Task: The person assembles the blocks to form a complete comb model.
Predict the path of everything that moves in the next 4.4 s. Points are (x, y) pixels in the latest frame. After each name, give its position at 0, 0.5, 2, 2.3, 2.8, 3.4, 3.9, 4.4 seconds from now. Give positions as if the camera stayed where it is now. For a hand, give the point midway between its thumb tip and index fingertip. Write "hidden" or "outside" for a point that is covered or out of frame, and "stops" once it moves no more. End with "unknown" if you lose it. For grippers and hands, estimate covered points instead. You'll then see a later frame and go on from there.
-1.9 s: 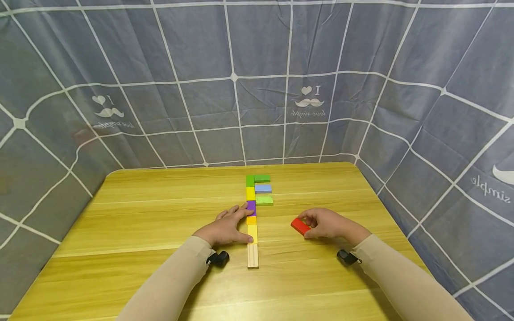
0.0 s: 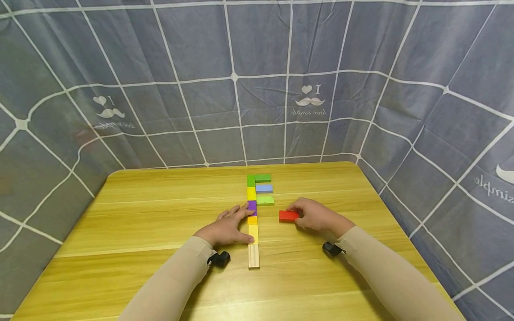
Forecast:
red rectangular block: (289, 216) (279, 215) (267, 214) stops
right hand: (289, 217) (279, 215) (266, 215) (266, 216) (266, 216) (266, 216) (265, 214) (274, 208)

